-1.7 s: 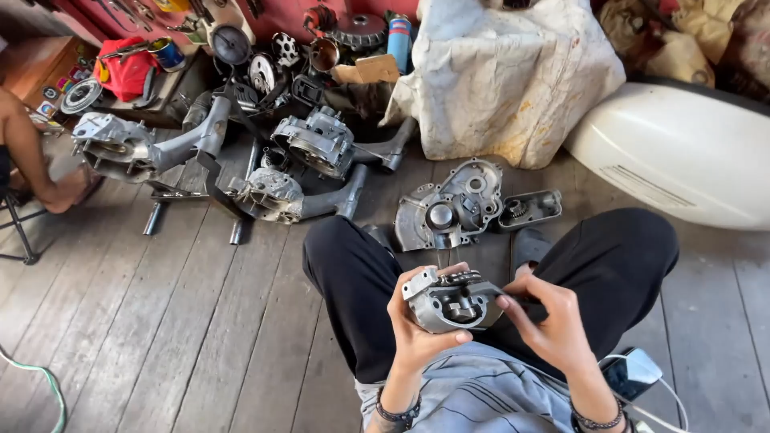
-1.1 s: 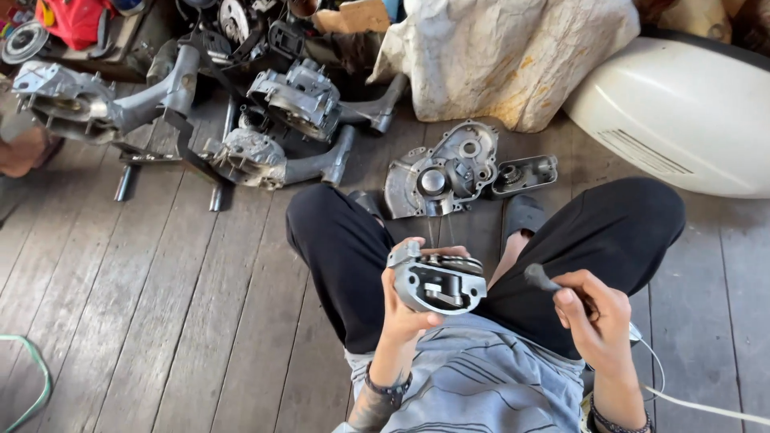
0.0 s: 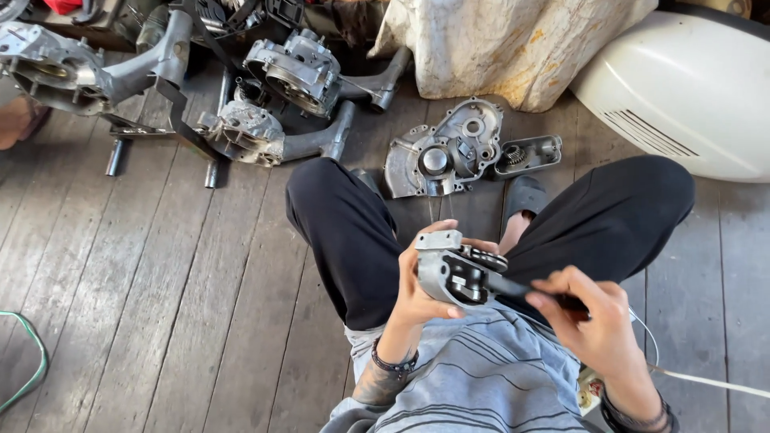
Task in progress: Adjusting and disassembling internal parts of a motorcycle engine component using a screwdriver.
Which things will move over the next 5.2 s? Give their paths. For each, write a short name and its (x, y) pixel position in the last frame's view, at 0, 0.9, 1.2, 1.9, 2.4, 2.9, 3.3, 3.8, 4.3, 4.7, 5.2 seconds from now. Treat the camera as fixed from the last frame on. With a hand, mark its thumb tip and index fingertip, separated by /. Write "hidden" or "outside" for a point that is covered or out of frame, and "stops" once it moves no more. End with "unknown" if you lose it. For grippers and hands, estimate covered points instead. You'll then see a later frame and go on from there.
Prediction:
small gray metal engine housing: (457, 269) (451, 19) (440, 21) (449, 55) (444, 47) (442, 46) (433, 45) (443, 31) (433, 40) (434, 11) (446, 3)
long gray bent hand tool: (539, 296) (707, 14) (582, 12) (539, 12) (488, 78) (463, 84) (464, 87) (469, 82) (473, 85) (492, 78) (503, 73)
left hand: (460, 318)/(444, 224) outside outside (416, 21)/(468, 21) (411, 16)/(461, 16) (411, 22)/(436, 18) (401, 21)/(423, 15) (416, 12)/(444, 11) (401, 21)/(416, 12) (428, 4)/outside outside
right hand: (532, 297)/(546, 297) outside (576, 1)/outside (537, 30)/(532, 19) (514, 84)/(478, 84) (483, 90)/(461, 86) (487, 86)/(464, 91) (488, 84)/(465, 84) (486, 84)/(465, 82) (506, 73)/(481, 79) (509, 61)/(481, 70)

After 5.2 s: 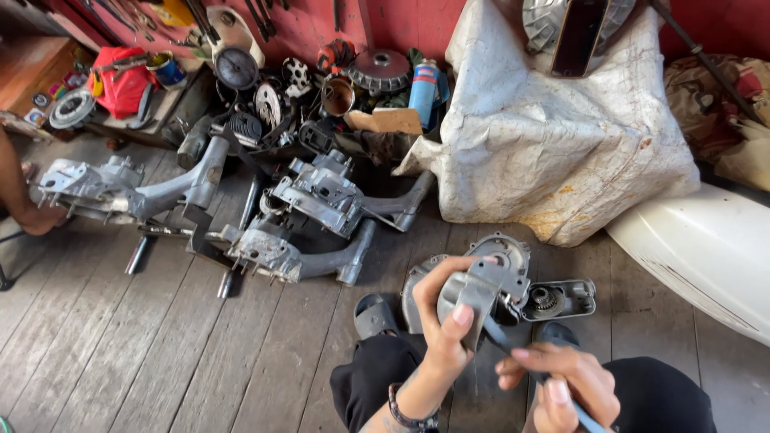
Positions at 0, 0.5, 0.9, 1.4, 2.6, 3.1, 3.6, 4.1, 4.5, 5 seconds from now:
small gray metal engine housing: (478, 301) (449, 305) (431, 321) (436, 308) (465, 286) (478, 290) (472, 284) (469, 283) (451, 277) (455, 283)
long gray bent hand tool: (544, 379) (515, 377) (502, 392) (503, 380) (502, 376) (507, 368) (510, 373) (509, 368) (531, 373) (506, 359)
left hand: (466, 307)/(485, 266) (431, 320)/(444, 273) (419, 354)/(420, 290) (418, 331)/(424, 273) (438, 266)/(473, 267) (452, 261)/(485, 263) (443, 253)/(467, 254) (438, 253)/(463, 253) (417, 247)/(449, 251) (425, 250)/(453, 257)
right hand: (552, 376)/(516, 353) (554, 389)/(512, 368) (551, 427)/(516, 398) (547, 411)/(510, 388) (538, 406)/(504, 380) (526, 393)/(505, 361) (526, 387)/(506, 361) (522, 381)/(502, 352) (537, 382)/(516, 360) (532, 391)/(519, 370)

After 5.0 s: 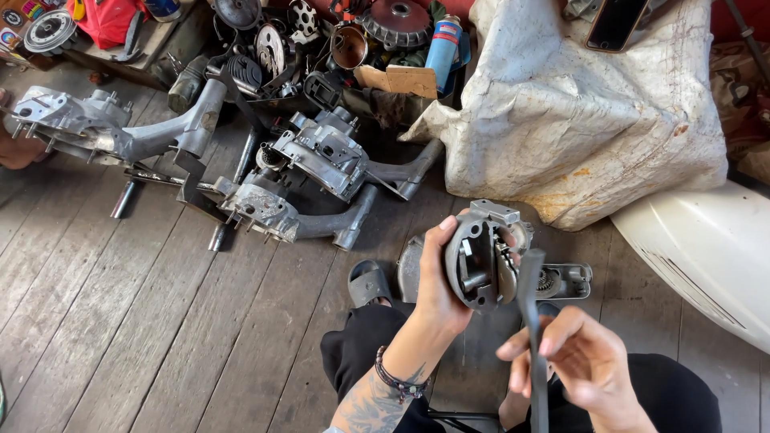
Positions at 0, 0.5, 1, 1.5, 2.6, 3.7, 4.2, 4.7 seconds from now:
small gray metal engine housing: (481, 257) (483, 264) (509, 285) (509, 289) (532, 315) (528, 309) (497, 255) (480, 257)
long gray bent hand tool: (535, 343) (521, 357) (515, 367) (536, 359) (537, 373) (542, 370) (535, 281) (502, 315)
left hand: (452, 219)/(482, 230) (466, 257)/(486, 230) (497, 290)/(528, 254) (496, 292)/(526, 256) (526, 338)/(543, 283) (520, 330)/(546, 275) (492, 235)/(491, 216) (479, 244)/(481, 216)
right hand: (565, 380)/(546, 355) (501, 348)/(511, 321) (492, 349)/(506, 341) (499, 362)/(532, 327) (513, 340)/(523, 269) (525, 333)/(533, 252) (542, 286)/(552, 272) (500, 301)/(510, 300)

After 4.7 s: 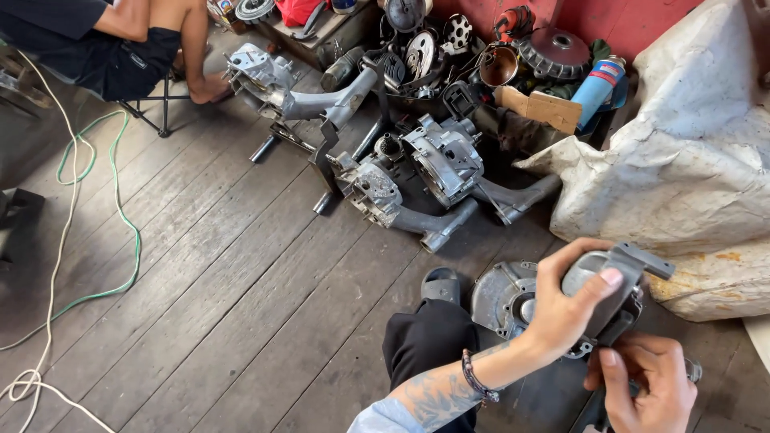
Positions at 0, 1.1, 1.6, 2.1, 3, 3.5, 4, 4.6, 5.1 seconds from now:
small gray metal engine housing: (608, 292) (619, 299) (622, 303) (643, 316) (632, 309) (633, 310) (628, 304) (595, 281) (610, 301)
long gray bent hand tool: (605, 361) (606, 371) (611, 374) (624, 395) (612, 376) (612, 374) (607, 369) (645, 364) (651, 376)
left hand: (617, 277)/(618, 255) (635, 275)/(631, 266) (642, 285)/(639, 270) (662, 300)/(659, 288) (650, 283)/(651, 278) (652, 284)/(649, 275) (644, 284)/(642, 275) (563, 247)/(607, 244) (588, 283)/(617, 269)
right hand: (608, 346)/(618, 349) (607, 359)/(622, 355) (616, 358)/(628, 354) (635, 358)/(649, 356) (612, 368)/(623, 359) (615, 364)/(623, 363) (606, 371)/(615, 368) (623, 352)/(636, 348) (626, 360)/(634, 364)

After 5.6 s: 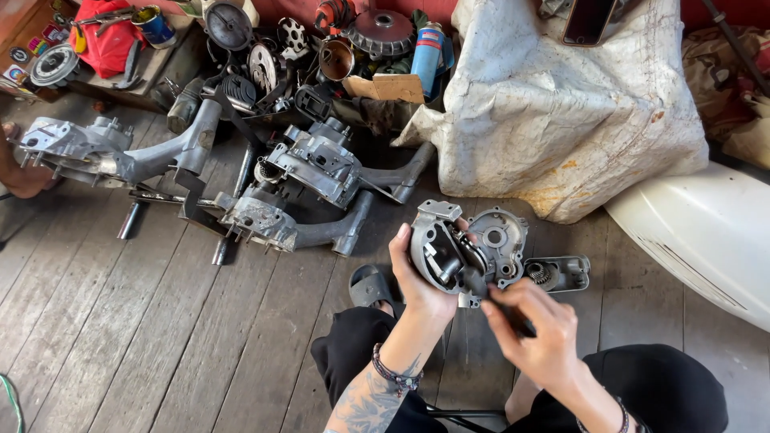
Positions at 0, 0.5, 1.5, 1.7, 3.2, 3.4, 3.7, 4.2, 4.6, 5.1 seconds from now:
small gray metal engine housing: (444, 251) (440, 253) (437, 257) (446, 257) hidden (427, 359) (427, 378) outside outside outside
long gray bent hand tool: (505, 310) (505, 311) (499, 310) (514, 298) hidden (459, 393) (468, 424) outside outside outside

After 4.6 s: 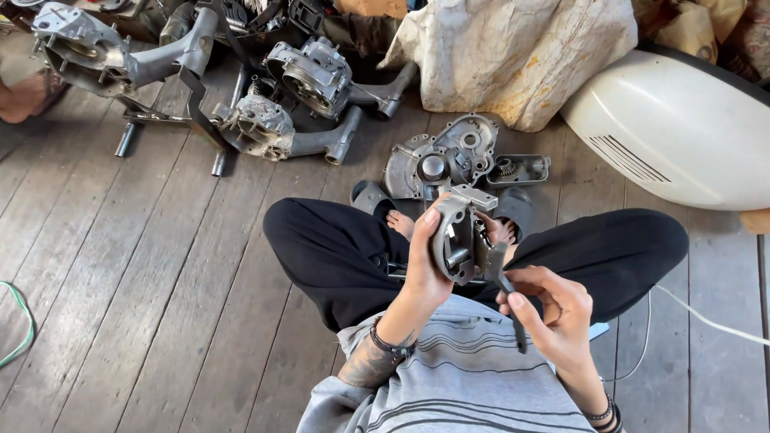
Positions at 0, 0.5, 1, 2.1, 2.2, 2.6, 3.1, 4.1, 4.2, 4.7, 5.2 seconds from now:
small gray metal engine housing: (461, 238) (460, 242) (450, 241) (441, 242) (448, 242) (448, 245) (454, 248) (463, 258) (462, 257) (456, 253) (462, 258)
long gray bent hand tool: (508, 295) (502, 315) (500, 313) (476, 296) (477, 294) (476, 303) (493, 279) (500, 289) (498, 289) (489, 288) (496, 292)
left hand: (437, 210)/(470, 210) (430, 214)/(464, 210) (420, 212)/(467, 216) (411, 212)/(456, 214) (421, 214)/(465, 215) (421, 216)/(466, 220) (441, 238)/(452, 221) (450, 245)/(458, 224) (451, 246)/(457, 225) (450, 245)/(458, 223) (453, 250)/(465, 224)
right hand: (510, 291)/(505, 278) (496, 312)/(488, 291) (502, 310)/(487, 291) (490, 302)/(469, 288) (493, 297)/(470, 283) (477, 309)/(461, 288) (489, 276)/(478, 257) (496, 287)/(491, 268) (496, 285)/(491, 266) (493, 289)/(485, 269) (500, 291)/(491, 273)

